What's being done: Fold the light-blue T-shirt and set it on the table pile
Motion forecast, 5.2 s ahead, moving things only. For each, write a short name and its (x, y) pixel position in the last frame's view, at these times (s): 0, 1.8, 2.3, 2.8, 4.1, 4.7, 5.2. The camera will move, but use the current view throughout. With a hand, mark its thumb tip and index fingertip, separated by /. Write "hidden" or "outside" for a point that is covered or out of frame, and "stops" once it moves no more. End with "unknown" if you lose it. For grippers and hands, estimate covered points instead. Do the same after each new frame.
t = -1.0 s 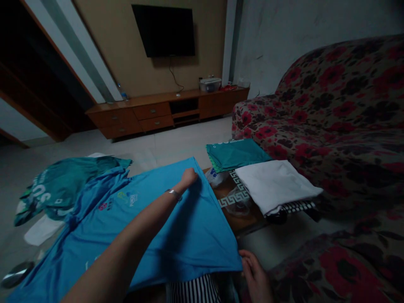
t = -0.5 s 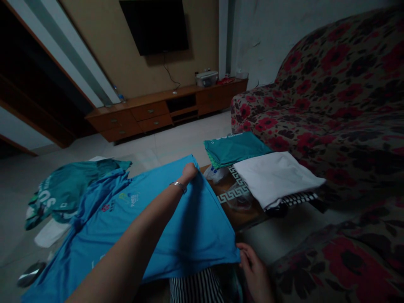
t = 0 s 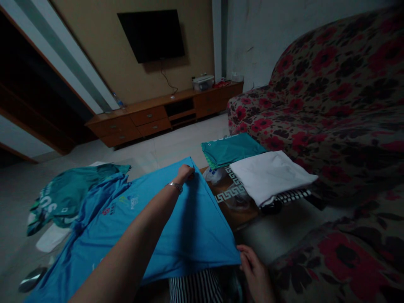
light-blue T-shirt: (158, 231) (168, 221) (170, 224) (170, 221) (170, 218) (172, 214) (162, 220)
left hand: (193, 171)/(193, 173) (190, 149)/(190, 148) (192, 156)/(193, 149) (114, 177)/(113, 174) (125, 175)/(127, 176) (123, 172)/(122, 173) (86, 208)/(88, 202)

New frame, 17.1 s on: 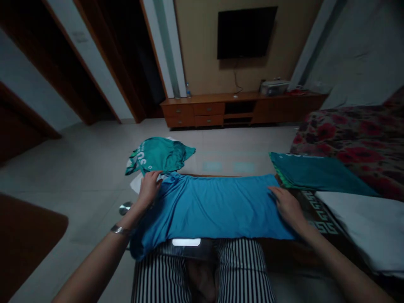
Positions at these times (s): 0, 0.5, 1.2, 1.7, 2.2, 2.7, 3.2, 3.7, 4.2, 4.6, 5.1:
light-blue T-shirt: (211, 209) (217, 213) (210, 222) (197, 223) (183, 225) (181, 225) (177, 225) (176, 225) (178, 225) (179, 226) (176, 228)
left hand: (162, 179)/(163, 173) (147, 225)/(146, 220) (128, 227)/(130, 220) (123, 232)/(128, 223) (115, 234)/(119, 225) (107, 235)/(112, 229) (103, 241)/(109, 234) (113, 231)/(118, 222) (119, 231)/(120, 230) (116, 228)/(117, 230) (99, 231)/(104, 233)
right hand: (278, 195)/(269, 187) (275, 209)/(271, 200) (240, 189)/(240, 187) (149, 197)/(149, 193) (151, 168)/(154, 166) (142, 186)/(137, 189) (138, 199)/(138, 200) (136, 201)/(133, 202) (139, 196)/(136, 196) (139, 199)/(138, 197) (139, 195)/(140, 192)

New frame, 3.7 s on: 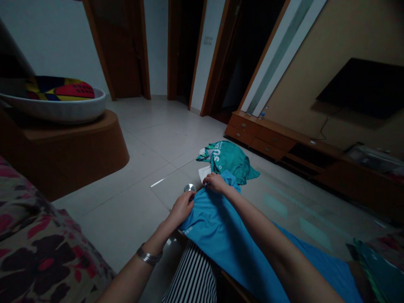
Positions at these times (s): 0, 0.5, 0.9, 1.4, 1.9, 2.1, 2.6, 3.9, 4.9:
light-blue T-shirt: (246, 240) (245, 241) (245, 241) (244, 243) (244, 241) (244, 243) (248, 243) (271, 271) (261, 263)
left hand: (193, 202)/(197, 196) (193, 203)/(193, 203) (193, 200)/(191, 201) (189, 196)/(187, 198) (182, 195)/(183, 189) (199, 202)/(204, 196) (205, 207)/(207, 195) (217, 223)/(219, 209) (235, 189)/(230, 183)
right hand: (208, 187)/(205, 185) (213, 184)/(208, 182) (211, 186)/(209, 184) (212, 183)/(212, 181) (214, 179)/(213, 175) (234, 176)/(233, 173) (326, 238)/(318, 232) outside (256, 200)/(256, 198)

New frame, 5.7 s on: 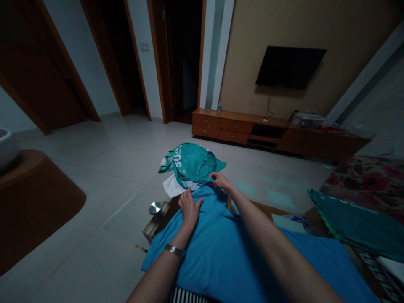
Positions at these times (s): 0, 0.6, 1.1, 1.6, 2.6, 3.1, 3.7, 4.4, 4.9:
light-blue T-shirt: (234, 257) (234, 251) (233, 251) (235, 251) (236, 255) (244, 252) (250, 252) (254, 256) (247, 254)
left hand: (201, 198)/(190, 188) (192, 198)/(191, 192) (191, 199)/(190, 191) (188, 197)/(185, 190) (190, 195)/(188, 190) (213, 199)/(220, 194) (230, 197)/(227, 195) (230, 201)/(228, 192) (215, 224)/(219, 211)
right hand: (208, 184)/(209, 181) (209, 174)/(206, 171) (205, 179)/(205, 177) (210, 171)/(209, 173) (222, 185)/(223, 184) (312, 226)/(300, 219) (337, 234)/(329, 229) (284, 210)/(280, 203) unknown

